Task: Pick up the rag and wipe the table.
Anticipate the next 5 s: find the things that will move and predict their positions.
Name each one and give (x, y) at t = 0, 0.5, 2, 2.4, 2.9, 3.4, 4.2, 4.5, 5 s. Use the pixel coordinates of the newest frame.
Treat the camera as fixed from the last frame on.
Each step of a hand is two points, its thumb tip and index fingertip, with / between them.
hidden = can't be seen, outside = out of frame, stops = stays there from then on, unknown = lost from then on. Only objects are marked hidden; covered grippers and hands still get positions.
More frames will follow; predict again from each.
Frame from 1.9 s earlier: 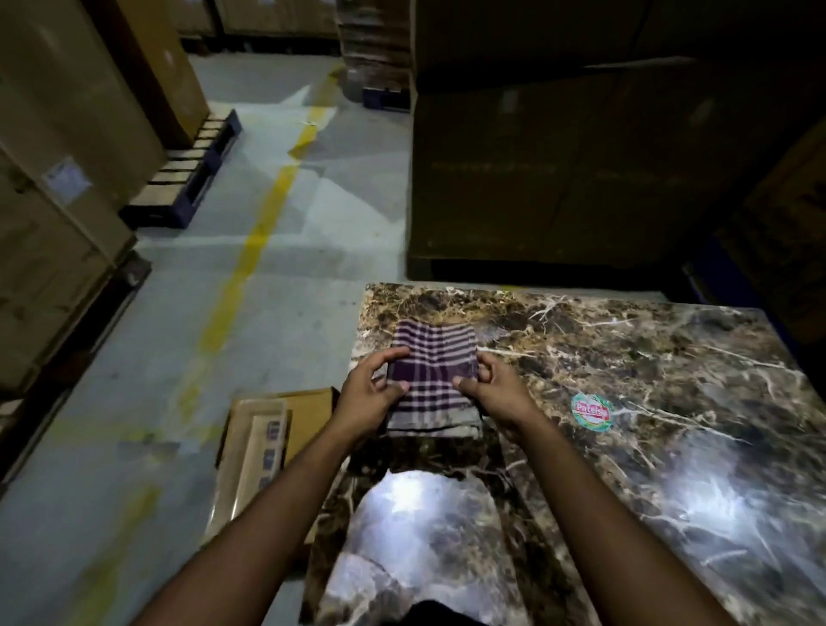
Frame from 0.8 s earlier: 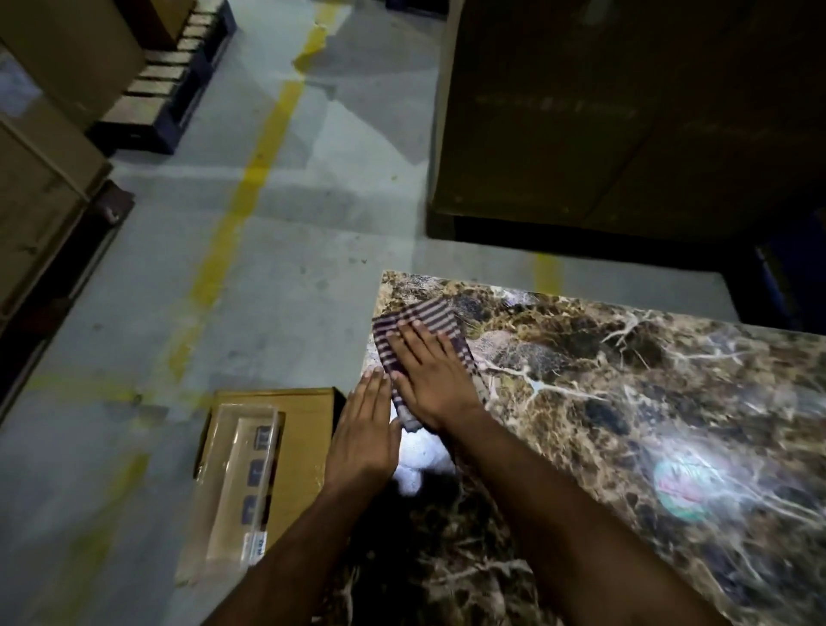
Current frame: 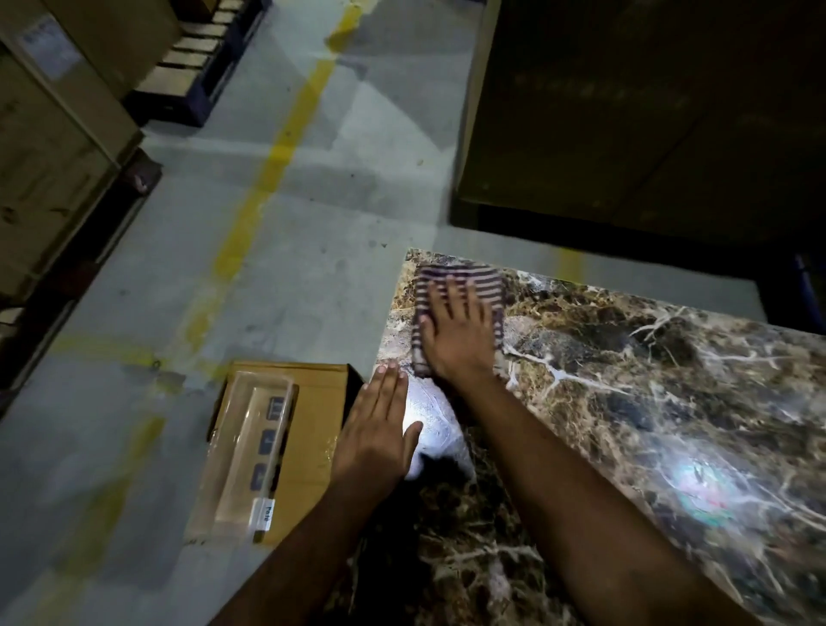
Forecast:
purple and white striped rag: (458, 319) (448, 355) (386, 483) (382, 578) outside outside outside (529, 536) (540, 459)
left hand: (414, 417)/(397, 375) (410, 449)/(394, 404) (370, 625)/(357, 556) outside/(333, 613) outside outside (389, 594)/(381, 527) (405, 536)/(399, 477) (431, 462)/(419, 413)
right hand: (426, 311)/(439, 278) (412, 357)/(420, 319) (346, 497)/(346, 446) (339, 593)/(349, 524) outside/(304, 589) outside/(302, 604) outside/(456, 575) (492, 514)/(520, 472) (503, 438)/(528, 403)

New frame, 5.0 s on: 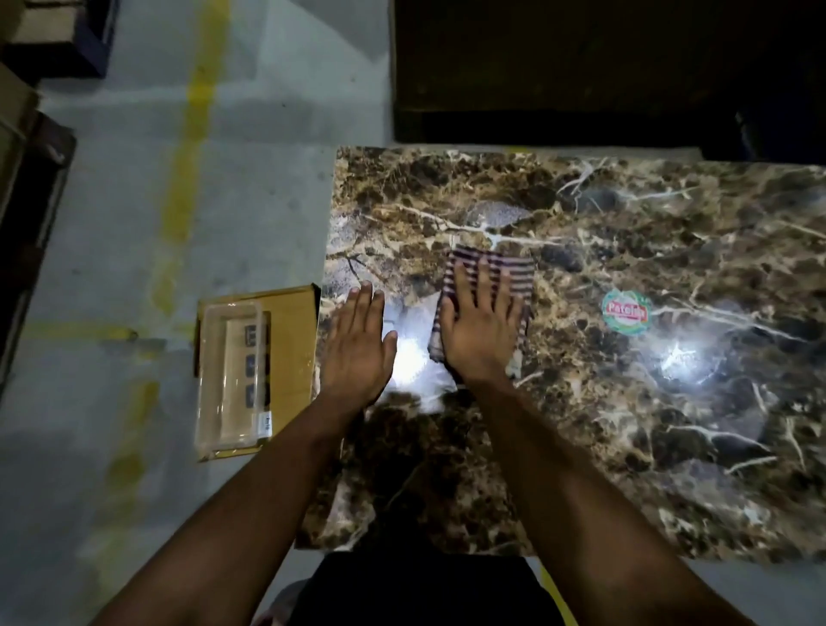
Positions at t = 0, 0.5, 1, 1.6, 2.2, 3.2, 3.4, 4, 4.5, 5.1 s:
purple and white striped rag: (484, 308) (483, 257) (452, 212) (485, 190) (536, 242) (547, 349) (494, 389) (544, 419) (566, 476) (563, 467)
left hand: (389, 330)/(372, 293) (390, 263)/(372, 233) (394, 255)/(379, 224) (447, 243)/(434, 212) (452, 309)/(438, 275) (451, 377)/(439, 338) (447, 392)/(434, 350) (443, 466)/(435, 420) (439, 499)/(436, 452) (484, 455)/(474, 409)
right hand: (449, 297)/(468, 264) (449, 248)/(467, 216) (417, 206)/(425, 173) (455, 190)/(455, 161) (500, 234)/(510, 202) (512, 345)/(523, 307) (457, 392)/(458, 349) (505, 413)/(519, 372) (527, 463)/(544, 419) (524, 461)/(529, 415)

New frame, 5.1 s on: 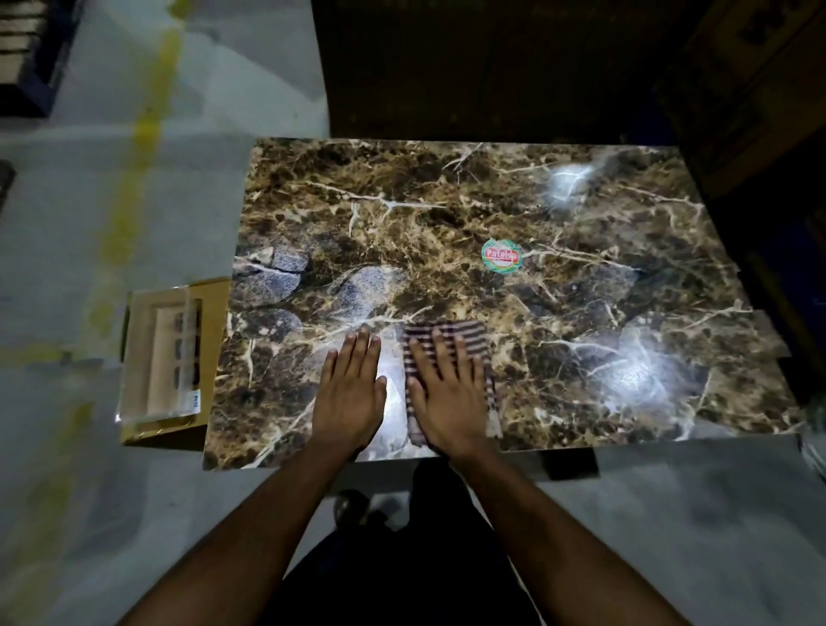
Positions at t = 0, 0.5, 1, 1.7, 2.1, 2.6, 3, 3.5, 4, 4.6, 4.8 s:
purple and white striped rag: (449, 379) (448, 318) (440, 259) (472, 221) (465, 194) (485, 178) (505, 194) (513, 235) (521, 277) (522, 304) (551, 349)
left hand: (380, 375)/(371, 339) (408, 338)/(397, 305) (412, 307)/(398, 274) (411, 225)/(396, 201) (417, 219)/(403, 194) (436, 198)/(425, 173) (462, 220)/(450, 195) (464, 255)/(451, 227) (470, 289)/(458, 259) (476, 339)/(463, 306) (477, 356)/(465, 322)
right hand: (415, 377)/(419, 340) (416, 319)/(416, 288) (412, 262)/(416, 230) (444, 216)/(455, 192) (437, 187)/(447, 164) (459, 172)/(467, 149) (475, 187)/(489, 165) (485, 227)/(494, 205) (492, 270)/(501, 243) (494, 304)/(499, 274) (518, 341)/(530, 310)

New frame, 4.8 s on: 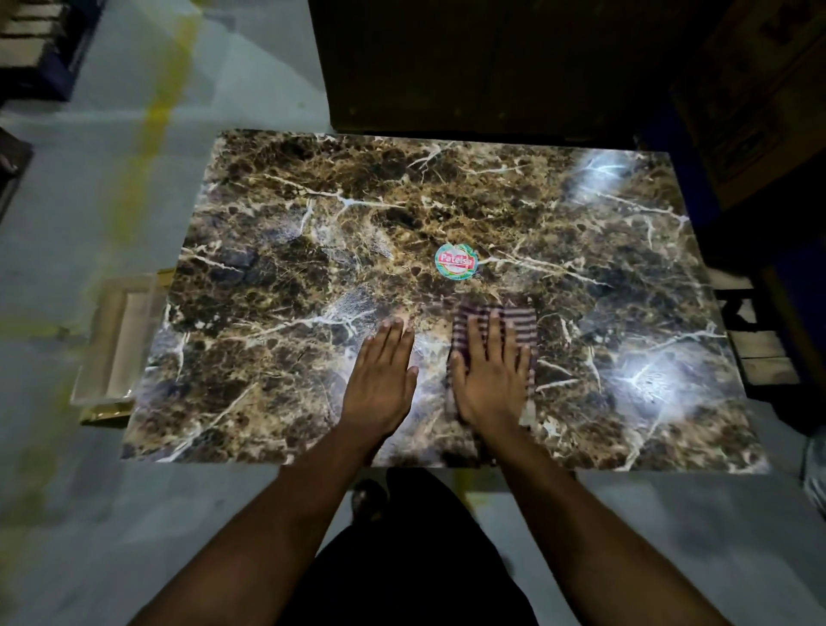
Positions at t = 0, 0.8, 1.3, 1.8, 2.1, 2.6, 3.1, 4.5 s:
purple and white striped rag: (493, 364) (541, 379) (547, 325) (531, 268) (529, 211) (517, 190) (556, 188) (574, 311)
left hand: (413, 365)/(406, 329) (445, 380)/(442, 344) (460, 306)/(452, 276) (464, 267)/(456, 240) (464, 238)/(456, 213) (471, 213)/(462, 191) (513, 212)/(506, 186) (514, 312)/(505, 283)
right hand: (457, 353)/(477, 320) (510, 366)/(529, 334) (516, 315)/(532, 287) (502, 258)/(519, 232) (500, 202)/(512, 179) (491, 180)/(501, 158) (528, 180)/(538, 155) (545, 305)/(551, 275)

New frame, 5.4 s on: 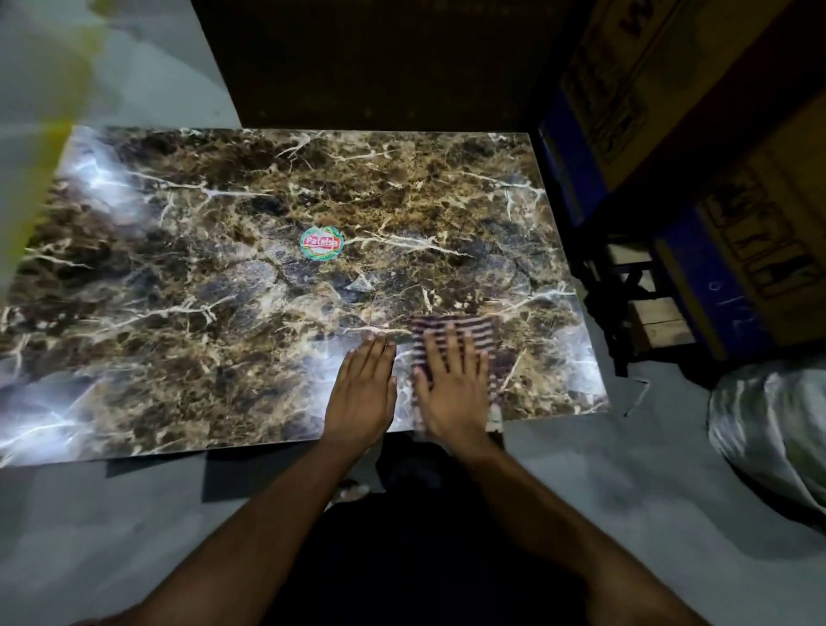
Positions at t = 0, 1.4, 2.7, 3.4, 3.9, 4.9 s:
purple and white striped rag: (456, 373) (486, 254) (510, 165) (503, 213) (526, 288) (568, 311)
left hand: (391, 376)/(387, 344) (431, 246)/(420, 224) (456, 177)/(449, 155) (463, 231)/(456, 207) (460, 313)/(453, 286) (474, 315)/(467, 287)
right hand: (420, 365)/(436, 328) (457, 247)/(468, 222) (485, 154)/(497, 135) (479, 210)/(482, 189) (497, 282)/(503, 256) (540, 299)/(550, 278)

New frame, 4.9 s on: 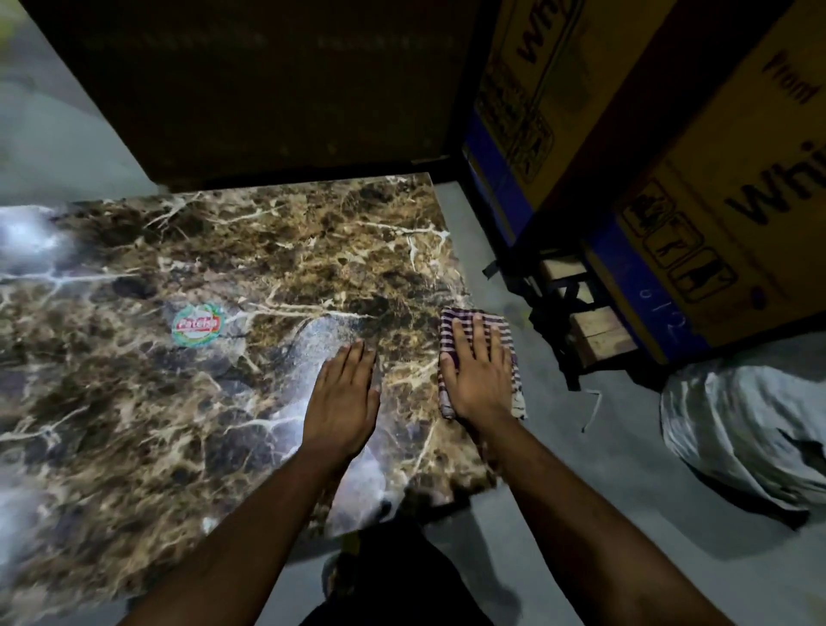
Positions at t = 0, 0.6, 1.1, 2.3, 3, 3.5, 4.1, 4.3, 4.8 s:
purple and white striped rag: (479, 363) (426, 201) (300, 202) outside outside (88, 555) (403, 410) (431, 401) (490, 391)
left hand: (375, 384)/(367, 350) (368, 224)/(361, 200) (257, 234)/(246, 212) outside outside outside/(15, 575) (374, 471)/(367, 423) (391, 453)/(380, 421) (429, 433)/(417, 410)
right hand: (446, 355)/(459, 326) (401, 196)/(410, 172) (266, 201)/(270, 174) outside outside (35, 592)/(44, 533) (374, 425)/(370, 383) (388, 425)/(400, 371) (478, 417)/(471, 369)

